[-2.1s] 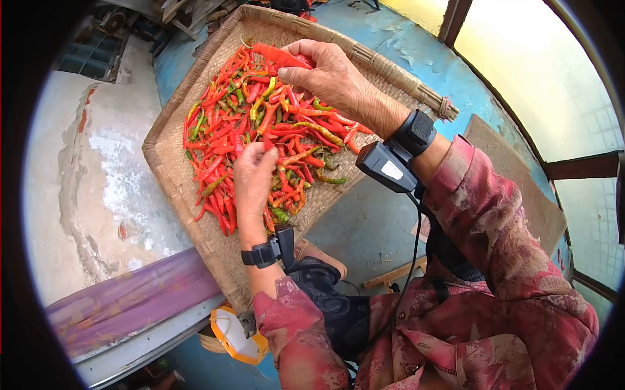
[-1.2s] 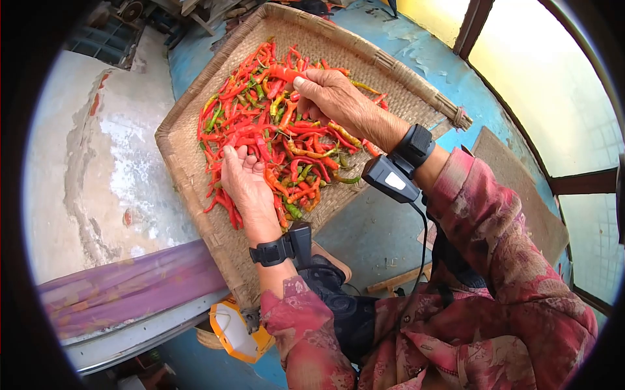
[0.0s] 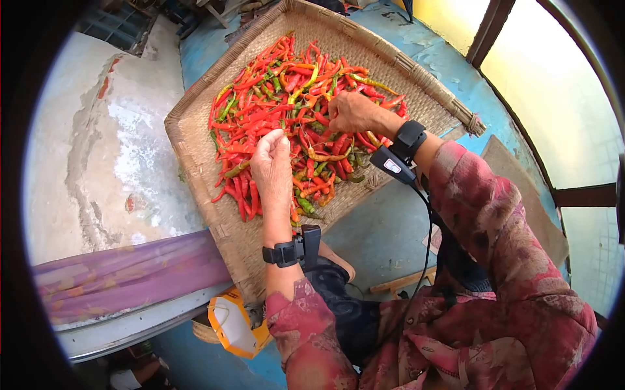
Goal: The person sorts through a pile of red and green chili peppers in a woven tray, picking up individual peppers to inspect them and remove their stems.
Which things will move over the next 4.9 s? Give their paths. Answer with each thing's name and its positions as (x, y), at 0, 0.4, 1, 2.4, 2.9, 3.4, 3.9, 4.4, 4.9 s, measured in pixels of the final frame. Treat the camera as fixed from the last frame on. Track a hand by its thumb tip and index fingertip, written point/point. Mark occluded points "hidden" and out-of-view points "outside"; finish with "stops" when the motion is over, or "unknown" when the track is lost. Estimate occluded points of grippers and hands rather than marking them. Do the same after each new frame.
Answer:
short red chili pepper: hidden (309, 110) (300, 101) hidden hidden hidden hidden hidden hidden
orange-red chili pepper: hidden hidden hidden hidden (305, 126) (267, 145) stops
slender red chili pepper: hidden hidden hidden hidden hidden hidden hidden (299, 122) (241, 131)
curved red chili pepper: hidden hidden hidden hidden hidden hidden hidden (322, 96) (332, 74)
left hand: (281, 137)/(279, 131) (319, 121)/(322, 115) (303, 128)/(300, 124) (269, 146)/(257, 140) (304, 129)/(314, 138) (237, 150)/(221, 145) (300, 140)/(292, 132) (313, 127)/(315, 129) (259, 136)/(261, 140)
right hand: (335, 131)/(338, 122) (322, 123)/(326, 119) (311, 111)/(317, 112) (358, 110)/(361, 106) (319, 155)/(320, 146) (377, 128)/(380, 116) (355, 117)/(348, 92) (321, 119)/(321, 110) (322, 96)/(324, 94)

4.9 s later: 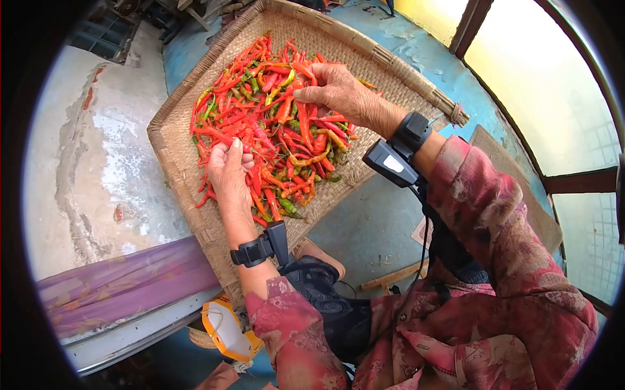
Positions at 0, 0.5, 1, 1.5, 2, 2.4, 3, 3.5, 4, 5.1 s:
slender red chili pepper: (217, 136) (203, 152) hidden hidden hidden hidden hidden hidden hidden hidden
curved red chili pepper: (304, 71) (297, 78) (283, 93) (292, 89) (292, 81) (290, 87) (280, 99) hidden hidden hidden
red chili pepper: hidden hidden (267, 117) (204, 138) hidden hidden hidden hidden hidden hidden
orange-red chili pepper: hidden hidden hidden hidden hidden hidden hidden hidden (284, 107) (307, 120)
left hand: (234, 139)/(238, 143) (218, 144)/(217, 144) (276, 130)/(271, 132) (217, 146)/(212, 151) (243, 135)/(241, 134) (289, 133)/(283, 123) (296, 128)/(297, 133) (220, 153)/(205, 149) (300, 129)/(296, 124) (302, 132)/(299, 127)
right hand: (294, 95)/(297, 92) (291, 102)/(298, 100) (276, 119)/(283, 112) (293, 106)/(297, 105) (281, 99)/(283, 101) (276, 95)/(273, 106) (268, 112)/(281, 114) (343, 119)/(344, 114) (287, 125)/(299, 119) (311, 120)/(306, 109)

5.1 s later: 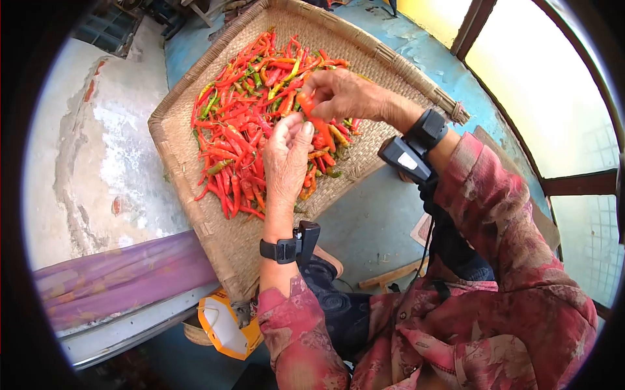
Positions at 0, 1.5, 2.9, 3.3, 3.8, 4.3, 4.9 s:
red chili pepper: hidden hidden hidden (334, 56) (297, 109) hidden hidden
left hand: (307, 124)/(303, 119) (229, 138)/(218, 131) (277, 104)/(277, 106) (303, 131)/(296, 128) (278, 115)/(284, 111) (218, 135)/(212, 132) (234, 139)/(230, 133)
right hand: (316, 113)/(311, 102) (328, 130)/(318, 123) (309, 93)/(316, 94) (319, 64)/(320, 69) (288, 123)/(293, 133) (287, 98)/(297, 94) (298, 100)/(294, 95)

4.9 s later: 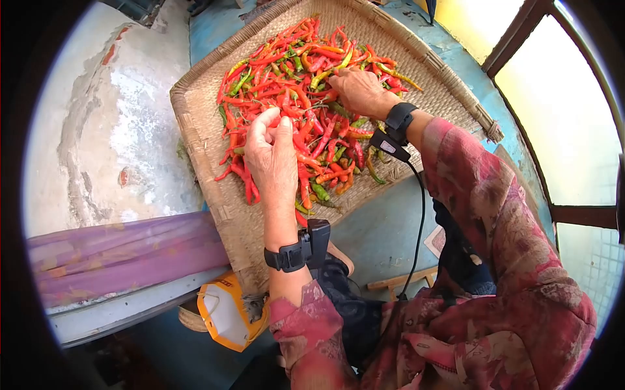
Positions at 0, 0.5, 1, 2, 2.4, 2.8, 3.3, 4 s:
orange chili pepper: hidden (372, 75) (395, 59) hidden hidden hidden hidden hidden
red chili pepper: hidden hidden hidden hidden hidden (345, 108) (330, 131) (337, 134)
left hand: (285, 118)/(277, 111) (330, 108)/(316, 93) (279, 85)/(261, 78) (369, 101)/(363, 81) (361, 101)/(353, 87) (339, 88)/(328, 80) (328, 104)/(333, 99) (338, 103)/(336, 104)
right hand: (344, 91)/(340, 85) (364, 90)/(366, 95) (383, 72)/(383, 79) (463, 44)/(452, 40) (471, 46)/(459, 42) (421, 71)/(416, 67) (363, 103)/(358, 90) (409, 81)/(412, 78)

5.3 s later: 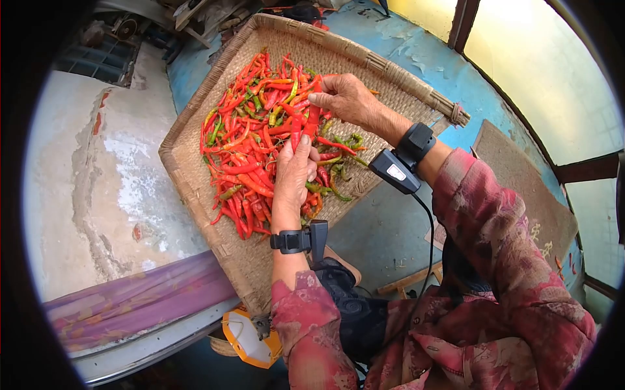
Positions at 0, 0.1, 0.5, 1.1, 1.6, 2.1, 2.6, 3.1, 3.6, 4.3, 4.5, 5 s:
green chili pepper: (312, 185) (313, 186) (300, 189) (295, 203) (297, 202) (302, 194) (308, 185) (314, 175) (266, 176) hidden hidden hidden
red chili pepper: (296, 131) (279, 137) (261, 135) (252, 148) (256, 146) (309, 116) hidden hidden hidden hidden hidden hidden
long red chili pepper: (313, 114) (319, 96) hidden hidden hidden hidden hidden hidden hidden hidden hidden hidden
left hand: (305, 135)/(310, 138) (290, 134)/(299, 136) (259, 143)/(281, 141) (251, 160)/(271, 157) (255, 157)/(275, 154) (317, 135)/(313, 132) (299, 124)/(298, 122) (292, 128)/(299, 128) (217, 163)/(215, 156) (268, 156)/(257, 152) (255, 151)/(248, 148) (303, 146)/(284, 141)
right hand: (310, 100)/(316, 105) (318, 81)/(327, 84) (305, 131)/(300, 126) (310, 126)/(309, 126) (312, 123)/(317, 119) (306, 89)/(317, 102) (332, 89)/(331, 70) (313, 140)/(308, 131) (308, 111)/(306, 95) (291, 176)/(294, 175) (299, 140)/(301, 138) (312, 141)/(304, 130)

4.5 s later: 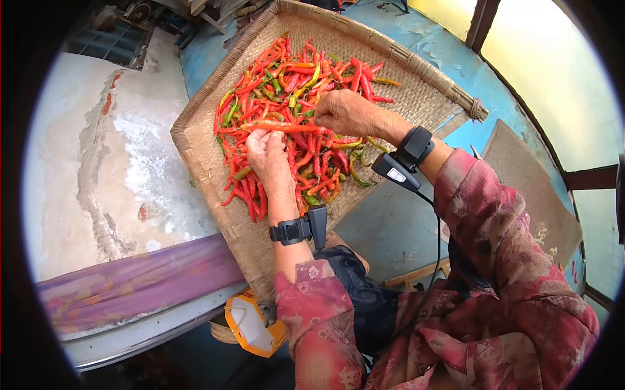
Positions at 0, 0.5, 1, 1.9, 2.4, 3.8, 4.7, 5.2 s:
left hand: (276, 130)/(268, 127) (323, 129)/(305, 123) (313, 126)/(301, 118) (314, 129)/(295, 115) (331, 120)/(295, 101) (346, 108)/(338, 104) (322, 120)/(312, 110) (288, 107)/(286, 103)
right hand: (322, 122)/(324, 120) (334, 124)/(326, 113) (330, 127)/(323, 118) (333, 118)/(325, 105) (325, 115)/(342, 112) (359, 94)/(355, 81) (348, 106)/(353, 101) (325, 103)/(331, 97)

